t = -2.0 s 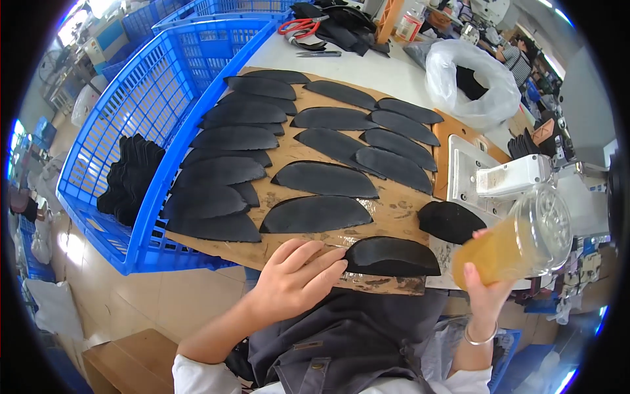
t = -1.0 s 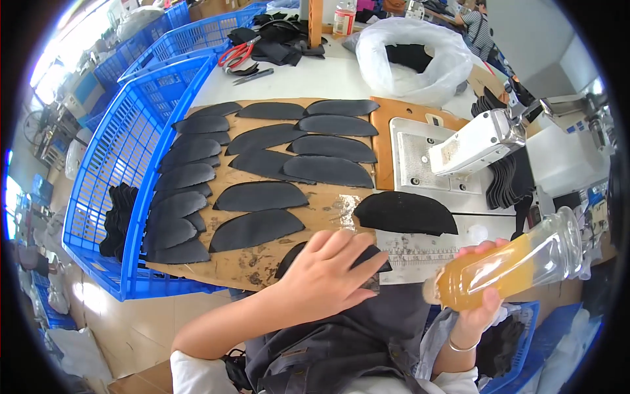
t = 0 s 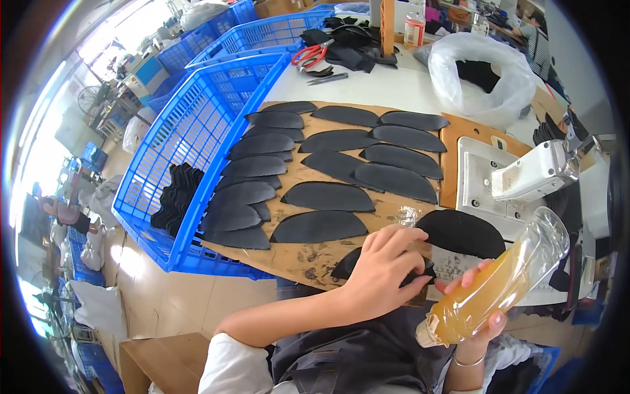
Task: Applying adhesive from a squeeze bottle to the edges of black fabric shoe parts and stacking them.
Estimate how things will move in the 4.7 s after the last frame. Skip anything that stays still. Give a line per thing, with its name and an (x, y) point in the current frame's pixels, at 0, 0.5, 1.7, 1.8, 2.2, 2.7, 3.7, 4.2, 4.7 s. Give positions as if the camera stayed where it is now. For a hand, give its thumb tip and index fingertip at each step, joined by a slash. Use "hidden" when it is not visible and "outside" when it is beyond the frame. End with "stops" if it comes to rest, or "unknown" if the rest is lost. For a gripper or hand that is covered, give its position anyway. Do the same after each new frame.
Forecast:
clear squeeze bottle of yellow adhesive: (495, 283) (481, 273) (483, 275) (462, 266) (399, 273) (513, 280) (522, 298) (513, 287) (485, 274)
black curved fabric shoe part: (384, 266) (392, 263) (225, 236) stops
left hand: (418, 279)/(414, 269) (393, 265)/(384, 258) (287, 282)/(273, 265) (320, 289)/(320, 271) (328, 288)/(332, 274) (330, 282)/(330, 275) (411, 300)/(427, 262) (409, 299)/(410, 276) (402, 279)/(397, 265)
right hand: (498, 315)/(480, 262) (484, 304)/(461, 254) (468, 311)/(479, 234) (415, 311)/(449, 220) (328, 292)/(348, 230) (454, 298)/(507, 230) (508, 323)/(515, 268) (506, 319)/(496, 265) (485, 307)/(465, 255)

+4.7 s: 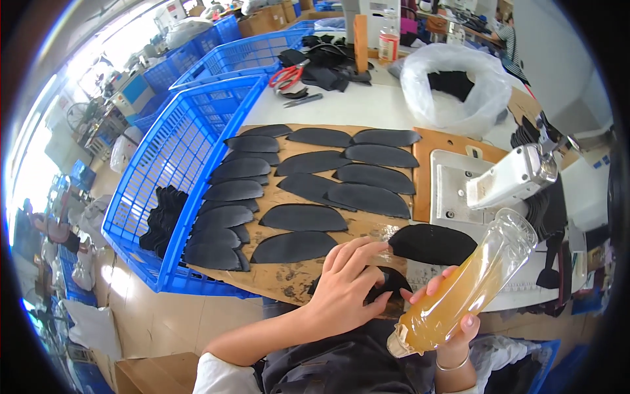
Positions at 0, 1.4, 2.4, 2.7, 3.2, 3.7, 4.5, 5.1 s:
clear squeeze bottle of yellow adhesive: (465, 286) (474, 282) (377, 281) (379, 289) (443, 300) (490, 280) (502, 295) (492, 294)
black curved fabric shoe part: (374, 282) (330, 133) (321, 131) stops
left hand: (382, 294)/(376, 281) (337, 137)/(329, 130) (308, 302)/(314, 293) (306, 302)/(314, 293) (307, 299)/(311, 293) (308, 299)/(310, 292) (387, 300)/(391, 276) (394, 311)/(411, 287)
right hand: (465, 318)/(444, 268) (471, 313)/(448, 270) (309, 312)/(333, 243) (311, 303)/(324, 247) (372, 323)/(428, 245) (430, 297)/(459, 257) (500, 318)/(493, 269) (478, 327)/(474, 274)

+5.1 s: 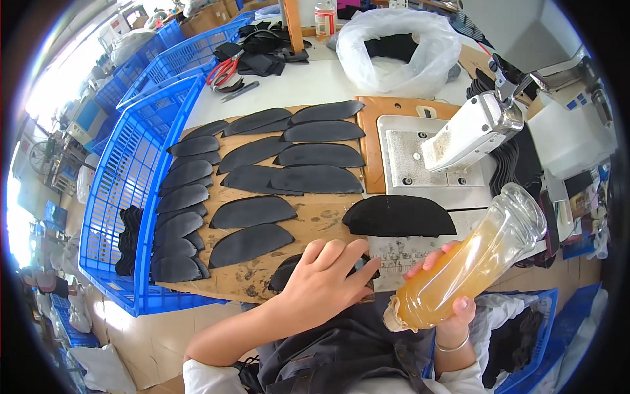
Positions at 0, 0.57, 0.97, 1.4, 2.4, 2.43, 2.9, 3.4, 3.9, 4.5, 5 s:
clear squeeze bottle of yellow adhesive: (469, 262) (456, 263) (420, 255) (420, 257) (355, 269) (336, 270) (238, 293) (330, 298) (504, 266) (478, 251) (422, 258)
black curved fabric shoe part: (323, 272) (333, 267) (235, 235) (232, 142) (249, 142) stops
black curved fabric shoe part: hidden hidden (325, 268) (325, 268) (325, 268) (325, 268) (325, 268) (325, 268) (325, 268) (346, 265) (328, 255)
left hand: (365, 294)/(376, 266) (358, 277)/(353, 264) (215, 212)/(204, 221) (256, 122)/(247, 124) (275, 299)/(277, 284) (275, 299)/(277, 285) (275, 298)/(277, 288) (275, 295)/(275, 290) (288, 294)/(278, 285) (352, 286)/(346, 265) (318, 256)/(307, 253)
right hand: (459, 302)/(445, 242) (450, 299)/(429, 242) (432, 282)/(404, 235) (438, 279)/(407, 238) (352, 308)/(377, 210) (337, 309)/(364, 208) (280, 300)/(282, 241) (326, 312)/(367, 227) (484, 282)/(498, 220) (493, 271)/(466, 226) (429, 296)/(398, 241)

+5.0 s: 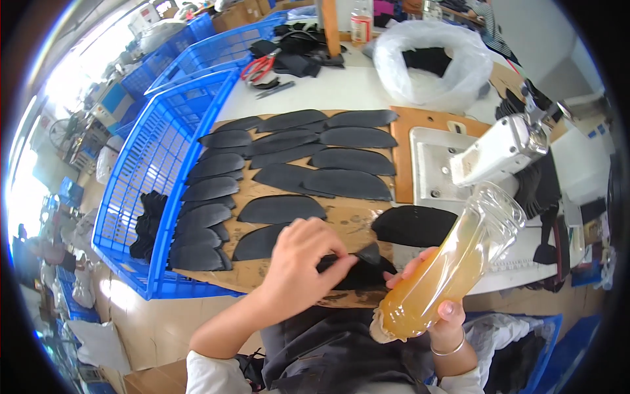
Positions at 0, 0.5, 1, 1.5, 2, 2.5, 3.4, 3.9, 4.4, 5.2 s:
clear squeeze bottle of yellow adhesive: (450, 266) (447, 270) (469, 287) (464, 283) (502, 258) (572, 261) (544, 245) (534, 259) stops
black curved fabric shoe part: (352, 258) (259, 230) (269, 155) (281, 168) (275, 167) stops
black curved fabric shoe part: hidden (311, 219) (276, 241) (276, 241) (280, 242) (274, 241) (278, 239) (270, 244) (279, 242) (277, 246)
left hand: (346, 258)/(336, 254) (280, 223)/(264, 226) (272, 141)/(262, 144) (281, 169)/(267, 170) (255, 213)/(249, 204) (241, 212)/(232, 207) (246, 211)/(246, 206) (241, 221)/(244, 206) (244, 219)/(243, 203) (241, 226)/(240, 215)
right hand: (448, 305)/(423, 251) (454, 310)/(428, 250) (470, 320)/(446, 261) (469, 315)/(446, 259) (494, 306)/(490, 246) (571, 258)/(572, 243) (549, 238)/(544, 212) (287, 236)/(275, 224) (259, 214)/(255, 202) (273, 221)/(271, 215)

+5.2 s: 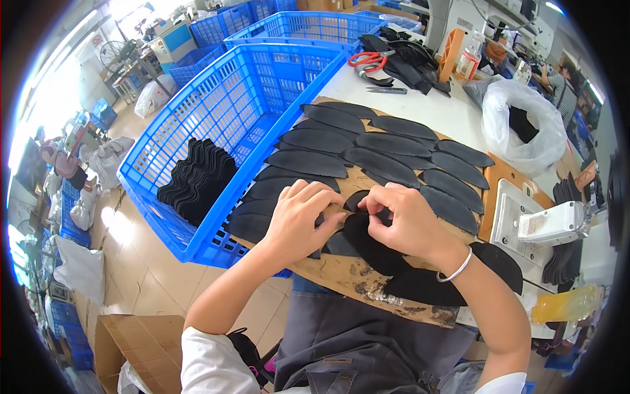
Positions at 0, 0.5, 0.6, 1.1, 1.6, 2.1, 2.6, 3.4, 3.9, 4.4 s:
black curved fabric shoe part: (374, 246) (370, 243) (370, 243) (415, 244) (490, 264) (540, 272) (415, 287) stops
left hand: (335, 213)/(339, 202) (341, 230)/(350, 209) (342, 230)/(350, 206) (340, 232)/(347, 208) (340, 228)/(341, 212) (340, 233)/(343, 214) (345, 228)/(344, 213) (331, 228)/(330, 217) (290, 204)/(292, 197) (316, 238)/(320, 230)
right hand: (375, 219)/(377, 213) (388, 247)/(396, 241) (390, 250)/(399, 243) (459, 246)/(470, 236) (490, 316)/(503, 311) (570, 292)/(564, 291) (434, 277)/(442, 264) (370, 245)/(364, 227) (362, 243)/(363, 213) (360, 245)/(363, 204)

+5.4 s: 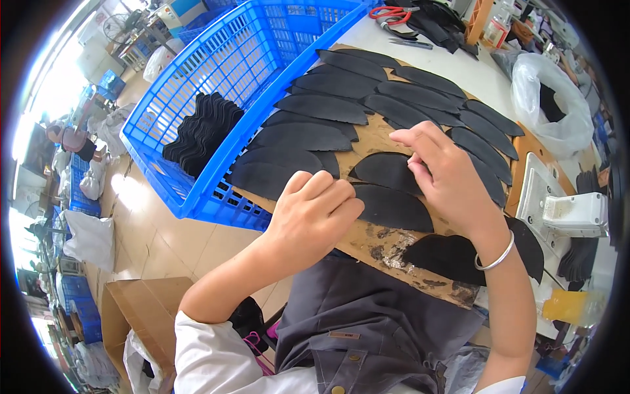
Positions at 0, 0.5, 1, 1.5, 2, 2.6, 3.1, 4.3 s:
left hand: (343, 219)/(347, 213) (345, 220)/(354, 207) (347, 221)/(359, 204) (345, 222)/(358, 204) (276, 218)/(275, 214) (233, 298)/(220, 308) (254, 309)/(250, 306) (249, 310)/(255, 301)
right hand: (417, 165)/(402, 141) (430, 142)/(428, 133) (449, 236)/(450, 234) (452, 239)/(447, 231) (450, 231)/(453, 227) (525, 278)/(521, 268) (514, 300)/(510, 292) (447, 333)/(447, 328)

